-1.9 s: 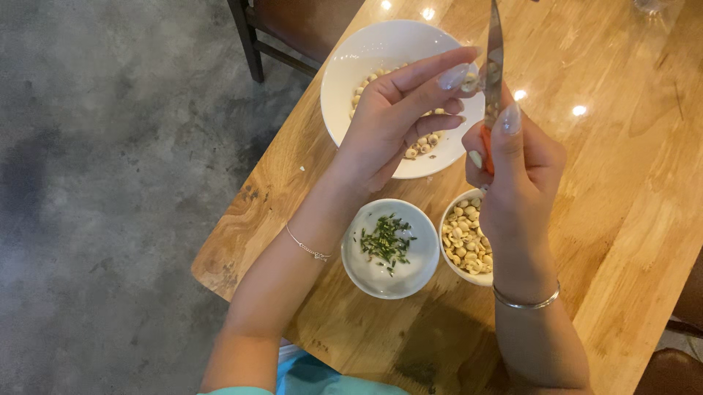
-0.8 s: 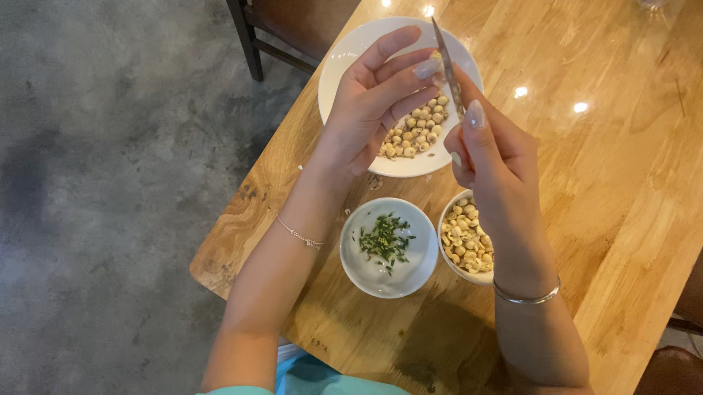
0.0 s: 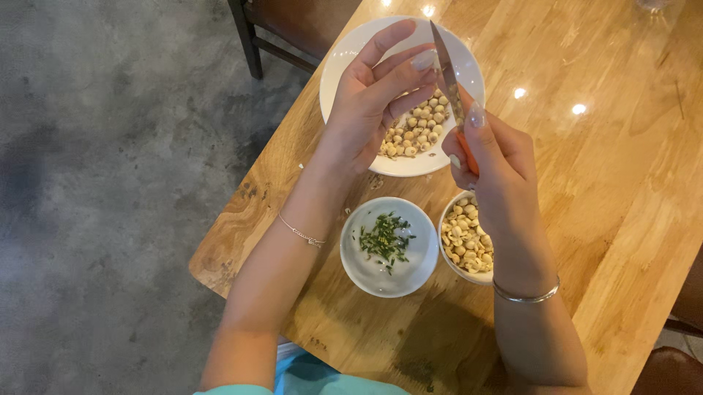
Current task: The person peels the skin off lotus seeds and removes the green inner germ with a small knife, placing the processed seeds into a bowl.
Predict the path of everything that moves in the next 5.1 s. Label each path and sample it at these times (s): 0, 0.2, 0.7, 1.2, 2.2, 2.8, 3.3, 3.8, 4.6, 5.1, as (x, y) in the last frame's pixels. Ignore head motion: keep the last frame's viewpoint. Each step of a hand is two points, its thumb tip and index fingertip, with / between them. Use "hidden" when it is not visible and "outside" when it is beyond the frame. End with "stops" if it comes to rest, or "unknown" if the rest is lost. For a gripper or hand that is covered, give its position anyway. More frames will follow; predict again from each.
small knife with orange handle: (457, 110) (456, 112) (457, 105) (453, 94) (454, 103) (453, 108) (454, 109) (457, 111) (539, 216) (533, 214)
pale lotus seed: (435, 64) (436, 65) (428, 55) (429, 58) (447, 73) (444, 79) (446, 82) stops
left hand: (415, 66)/(415, 26) (422, 72)/(418, 29) (413, 65)/(409, 31) (412, 61)/(414, 37) (433, 76)/(387, 89) (431, 87)/(377, 94) (433, 94)/(383, 95) (436, 89)/(378, 101) (432, 91)/(398, 84) (430, 94)/(401, 88)
right hand: (479, 111)/(444, 89) (477, 111)/(440, 92) (467, 112)/(459, 64) (457, 117)/(457, 66) (470, 119)/(458, 62) (471, 125)/(459, 69) (470, 127)/(458, 71) (471, 134)/(458, 77) (568, 223)/(531, 196) (560, 224)/(527, 192)

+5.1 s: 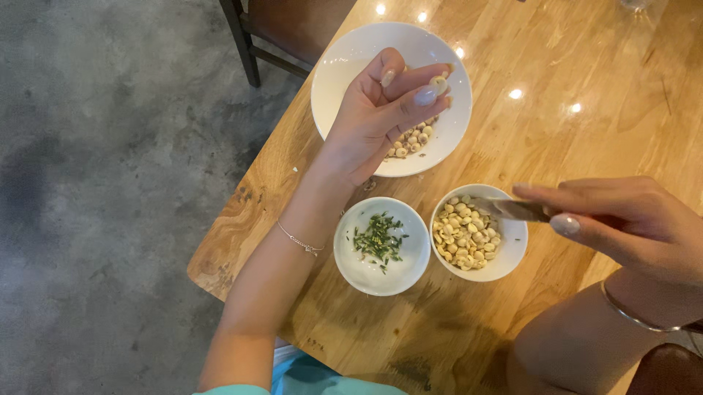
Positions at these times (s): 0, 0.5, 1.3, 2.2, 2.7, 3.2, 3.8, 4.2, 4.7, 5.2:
small knife with orange handle: (529, 211) (461, 109) (458, 107) (484, 105) (547, 210) (541, 155) (482, 114) (481, 116) (477, 132) (478, 149)
pale lotus seed: (438, 84) (452, 91) (454, 82) (463, 78) (462, 86) (452, 93) (431, 75) (434, 82) (426, 100) (425, 118)
left hand: (425, 94)/(396, 88) (441, 100)/(396, 100) (433, 95)/(394, 122) (432, 80)/(399, 109) (440, 93)/(415, 97) (430, 98)/(431, 63) (411, 84)/(395, 57) (418, 90)/(399, 73) (411, 102)/(415, 67) (414, 121)/(409, 106)
right hand: (556, 220)/(523, 189) (477, 140)/(473, 78) (468, 129)/(452, 166) (509, 111)/(472, 78) (568, 218)/(533, 189) (570, 159)/(544, 137) (500, 142)/(495, 94) (502, 146)/(498, 102) (493, 152)/(479, 116) (495, 162)/(474, 126)

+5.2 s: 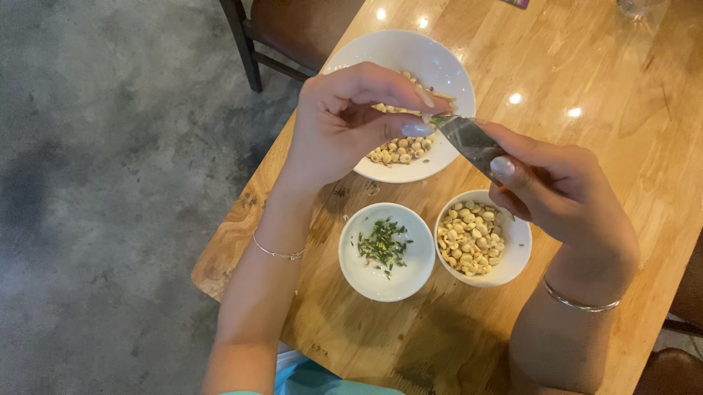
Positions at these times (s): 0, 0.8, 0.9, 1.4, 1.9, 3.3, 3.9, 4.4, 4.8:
small knife with orange handle: (481, 150) (524, 114) (532, 117) (538, 164) (543, 205) (451, 113) (435, 140) stops
pale lotus seed: (429, 120) (452, 116) (456, 112) hidden hidden hidden hidden hidden hidden
pale lotus seed: hidden hidden hidden hidden hidden (428, 94) (422, 113) (416, 111) (416, 113)
left hand: (417, 123)/(413, 108) (449, 128)/(442, 87) (452, 123)/(450, 87) (401, 92)/(409, 61) (469, 196)/(480, 186) (421, 101)/(433, 78) (410, 122)/(400, 61) (411, 126)/(378, 49) (411, 125)/(374, 74)
right hand: (498, 164)/(477, 128) (468, 127)/(464, 105) (466, 127)/(468, 104) (436, 230)/(427, 214) (482, 236)/(475, 212) (467, 136)/(455, 88) (452, 154)/(444, 106) (448, 157)/(434, 112) (446, 154)/(434, 115)

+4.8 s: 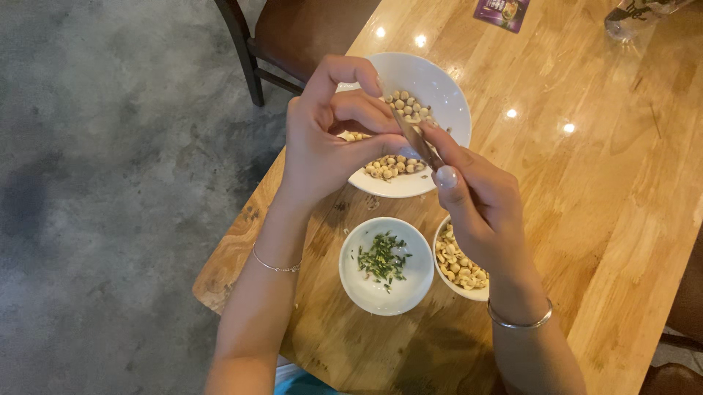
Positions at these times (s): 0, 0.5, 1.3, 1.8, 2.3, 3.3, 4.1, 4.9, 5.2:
small knife with orange handle: (431, 157) (457, 148) (440, 135) (432, 142) (444, 142) (446, 145) (445, 149) (446, 144) (442, 150)
pale lotus seed: (414, 131) (414, 120) (416, 115) (419, 120) (432, 125) (437, 132) (431, 138) (435, 135) (428, 139)
left hand: (410, 142)/(374, 94) (406, 126)/(387, 78) (410, 127)/(415, 101) (415, 130)/(387, 88) (422, 133)/(390, 96) (426, 139)/(386, 110) (427, 148)/(395, 87) (431, 146)/(385, 110) (426, 148)/(377, 106)
right hand: (443, 170)/(431, 132) (484, 144)/(441, 114) (459, 150)/(434, 108) (444, 159)/(430, 118) (464, 152)/(438, 108) (458, 165)/(439, 121) stops

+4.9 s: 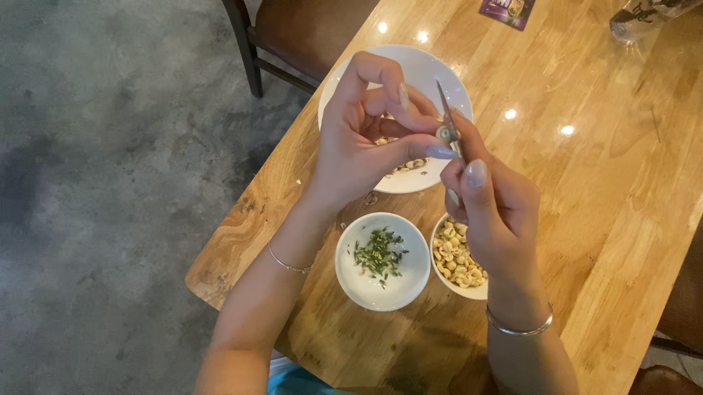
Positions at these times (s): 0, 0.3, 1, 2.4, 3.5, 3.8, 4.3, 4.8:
small knife with orange handle: (455, 143) (451, 149) (456, 142) (495, 237) (464, 260) (466, 262) (463, 261) (469, 245)
pale lotus seed: (445, 133) (438, 137) (446, 136) (446, 213) (458, 249) (459, 248) (456, 246) (463, 237)
left hand: (439, 144)/(395, 106) (435, 146)/(387, 101) (441, 147)/(397, 105) (441, 221)/(433, 191) (442, 248)/(432, 228) (441, 247)/(429, 222) (440, 246)/(426, 226) (446, 240)/(437, 222)
right hand: (475, 166)/(451, 120) (472, 167)/(446, 121) (475, 170)/(451, 129) (502, 250)/(506, 217) (473, 276)/(464, 240) (480, 283)/(466, 236) (471, 278)/(465, 239) (485, 269)/(468, 231)

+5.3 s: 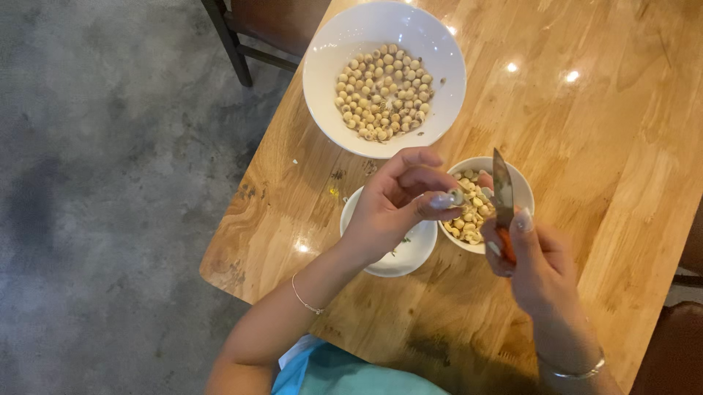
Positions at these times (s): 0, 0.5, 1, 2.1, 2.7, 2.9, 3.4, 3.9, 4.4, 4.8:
small knife with orange handle: (504, 211) (482, 223) (469, 224) (463, 218) (464, 210) (475, 214) (522, 206) (498, 236) (488, 234) (488, 233)
pale lotus seed: (455, 197) (461, 199) (462, 210) (451, 206) (450, 197) (451, 201) (454, 202) (440, 205) stops
left hand: (440, 199)/(440, 165) (449, 208)/(443, 175) (447, 217)/(430, 202) (437, 206)/(416, 197) (433, 196)/(408, 184) (439, 194)/(415, 181) (436, 203)/(432, 172) (432, 211)/(420, 173) (429, 211)/(413, 184) (425, 211)/(410, 192)
right hand: (524, 219)/(484, 200) (493, 237)/(480, 195) (479, 240)/(474, 203) (479, 239)/(456, 200) (488, 229)/(458, 196) (499, 228)/(468, 198) (538, 224)/(526, 191) (521, 248)/(497, 220) (509, 246)/(495, 222) (506, 248)/(495, 221)

